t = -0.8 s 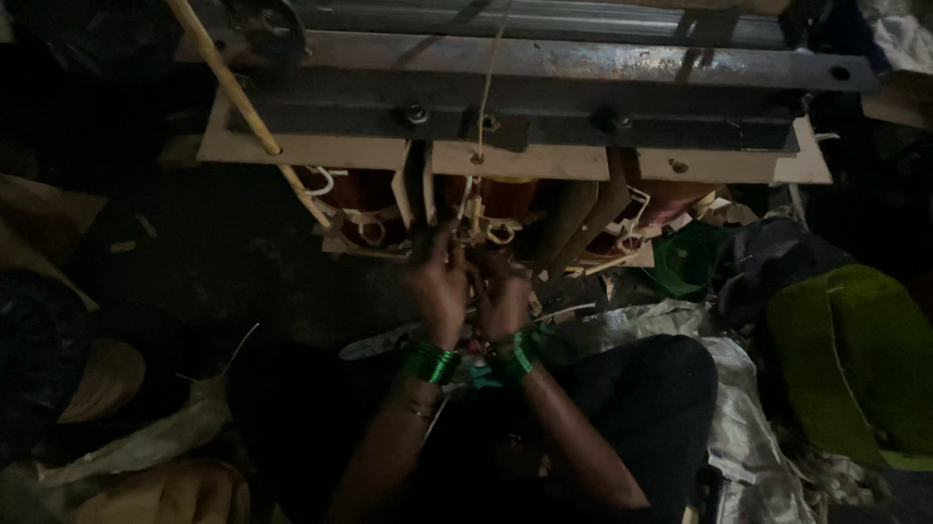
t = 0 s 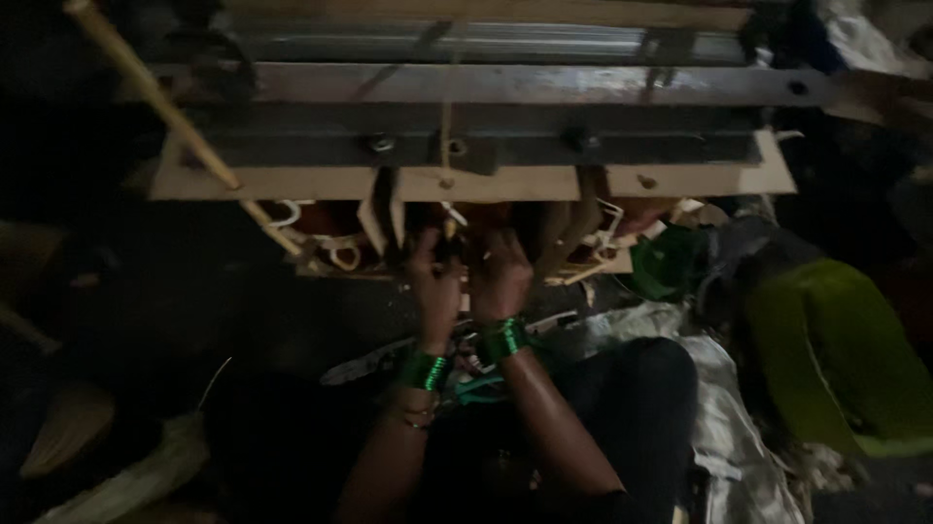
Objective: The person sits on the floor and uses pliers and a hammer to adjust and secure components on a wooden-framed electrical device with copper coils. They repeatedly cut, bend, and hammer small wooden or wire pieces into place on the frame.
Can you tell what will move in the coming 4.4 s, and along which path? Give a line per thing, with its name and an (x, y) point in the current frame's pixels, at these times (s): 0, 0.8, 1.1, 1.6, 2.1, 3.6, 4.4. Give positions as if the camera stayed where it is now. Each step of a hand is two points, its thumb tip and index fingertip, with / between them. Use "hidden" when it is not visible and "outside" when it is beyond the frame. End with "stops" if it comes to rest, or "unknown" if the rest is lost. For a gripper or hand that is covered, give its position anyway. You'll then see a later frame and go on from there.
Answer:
thin white tying string: (455, 223) hidden hidden (426, 224) (441, 219) (413, 211) (445, 211)
right hand: (475, 250)/(482, 231) (456, 234)/(451, 213) (469, 233)/(457, 215) (468, 221)/(462, 209) (462, 226)/(459, 215) (458, 224)/(455, 209) (461, 218)/(460, 208)

